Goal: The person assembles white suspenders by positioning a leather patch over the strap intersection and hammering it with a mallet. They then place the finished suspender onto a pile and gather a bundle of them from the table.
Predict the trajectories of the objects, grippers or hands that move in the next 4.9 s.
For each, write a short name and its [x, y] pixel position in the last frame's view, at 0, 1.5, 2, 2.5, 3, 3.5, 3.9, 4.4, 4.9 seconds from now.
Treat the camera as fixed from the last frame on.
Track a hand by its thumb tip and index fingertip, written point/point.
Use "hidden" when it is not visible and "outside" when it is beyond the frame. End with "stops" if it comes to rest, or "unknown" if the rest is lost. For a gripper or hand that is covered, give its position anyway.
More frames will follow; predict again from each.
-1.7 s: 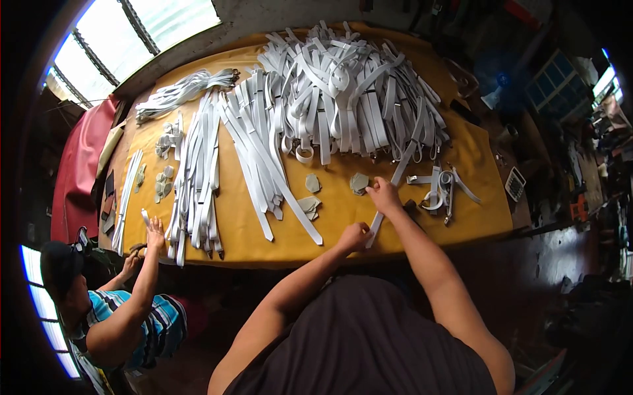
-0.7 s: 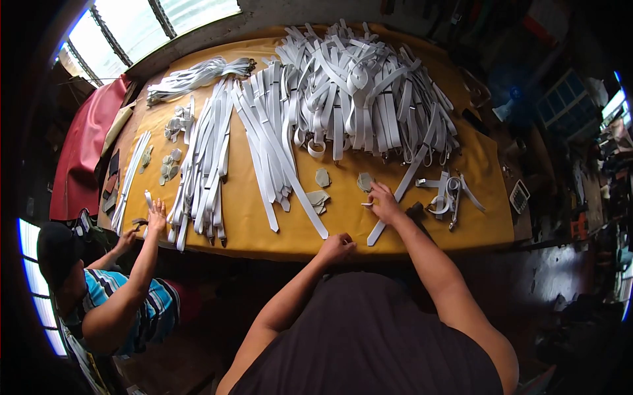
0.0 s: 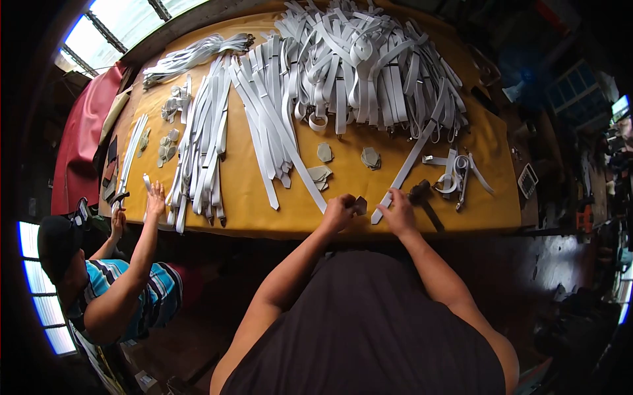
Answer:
long white suspender strap: [285, 139] [285, 139] [289, 147] [293, 140] [297, 143] stops
left hand: [358, 208]/[356, 202] [358, 211]/[354, 203] [323, 204]/[308, 199] [337, 204]/[338, 201] [349, 195]/[350, 189] stops
right hand: [377, 206]/[386, 192] [383, 203]/[384, 201] [381, 201]/[382, 199] [379, 199]/[380, 196] [374, 190]/[377, 188] stops

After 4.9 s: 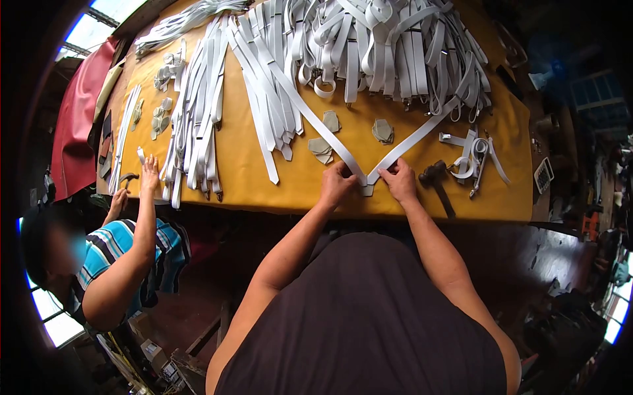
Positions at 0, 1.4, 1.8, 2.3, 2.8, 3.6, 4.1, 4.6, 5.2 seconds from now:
left hand: [355, 175]/[354, 168] [359, 178]/[351, 174] [359, 178]/[351, 176] [360, 179]/[351, 177] [359, 179]/[350, 178] [358, 180]/[350, 174] [357, 179]/[351, 172] [358, 179]/[349, 172] [357, 193]/[362, 183]
right hand: [379, 169]/[386, 166] [379, 171]/[386, 168] [377, 171]/[382, 165] [377, 170]/[382, 165] [370, 180]/[380, 172] [368, 182]/[380, 177] stops

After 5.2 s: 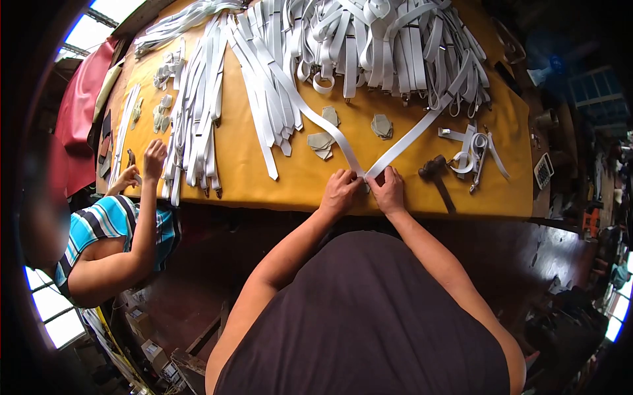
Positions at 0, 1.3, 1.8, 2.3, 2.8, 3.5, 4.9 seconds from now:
short white strap: [462, 160] [462, 160] [462, 160] [462, 160] [462, 160] [462, 160] [481, 181]
right hand: [367, 178]/[379, 173] [370, 175]/[391, 158] [369, 180]/[370, 176] [371, 193]/[371, 177] [377, 172]/[384, 164] [374, 170]/[390, 163] [483, 177]/[480, 175]

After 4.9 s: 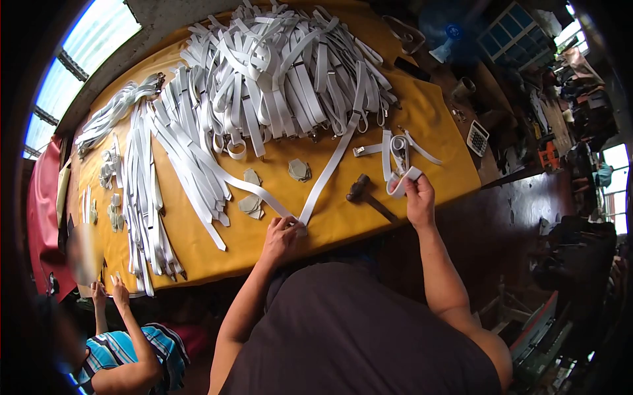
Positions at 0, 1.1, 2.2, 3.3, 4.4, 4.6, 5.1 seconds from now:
short white strap: [402, 184] [317, 250] [315, 259] [310, 254] stops
left hand: [294, 235]/[302, 225] [311, 227]/[309, 224] [297, 246]/[298, 237] [296, 245]/[299, 236] [296, 244]/[298, 235] [296, 243]/[298, 234] [298, 252]/[306, 240]
right hand: [401, 180]/[398, 180] [318, 252]/[316, 246] [320, 267]/[315, 256] [312, 260]/[311, 248] stops

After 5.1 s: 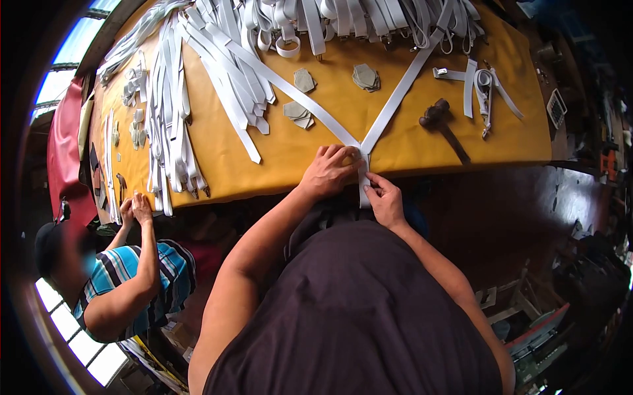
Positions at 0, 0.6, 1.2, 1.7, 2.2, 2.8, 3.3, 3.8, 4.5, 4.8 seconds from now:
left hand: [350, 176]/[363, 162] [353, 178]/[363, 161] [353, 181]/[362, 160] [335, 181]/[334, 164] [340, 170]/[342, 157] [361, 179]/[364, 158] [363, 179]/[365, 159] [364, 178]/[363, 157] [369, 184]/[362, 158] [369, 185]/[363, 161]
right hand: [365, 187]/[366, 174] [368, 180]/[367, 164] [377, 166]/[365, 152] [377, 166]/[365, 154] [376, 160]/[367, 153] [376, 160]/[367, 150] [373, 160]/[364, 145] [373, 160]/[365, 147] [353, 138]/[346, 127] [291, 113]/[277, 105]

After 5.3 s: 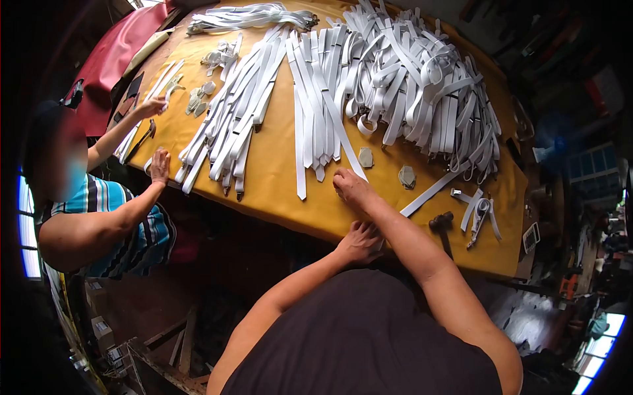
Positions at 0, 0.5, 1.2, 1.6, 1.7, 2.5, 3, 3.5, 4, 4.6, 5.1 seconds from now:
white-faced leather patch: hidden hidden [340, 194] [368, 193] [391, 204] [382, 238] [382, 230] stops
left hand: [380, 255]/[384, 234] [379, 254]/[385, 233] [379, 253]/[384, 232] [377, 243]/[378, 226] [367, 229]/[369, 224] [377, 238]/[375, 234] [377, 230]/[375, 226] stops
right hand: [337, 185]/[337, 184] [343, 185]/[342, 184] [347, 215]/[346, 208] [369, 200]/[370, 195] [388, 211]/[390, 205] [388, 238]/[391, 240] [387, 229]/[390, 230] [388, 227]/[390, 229] stops

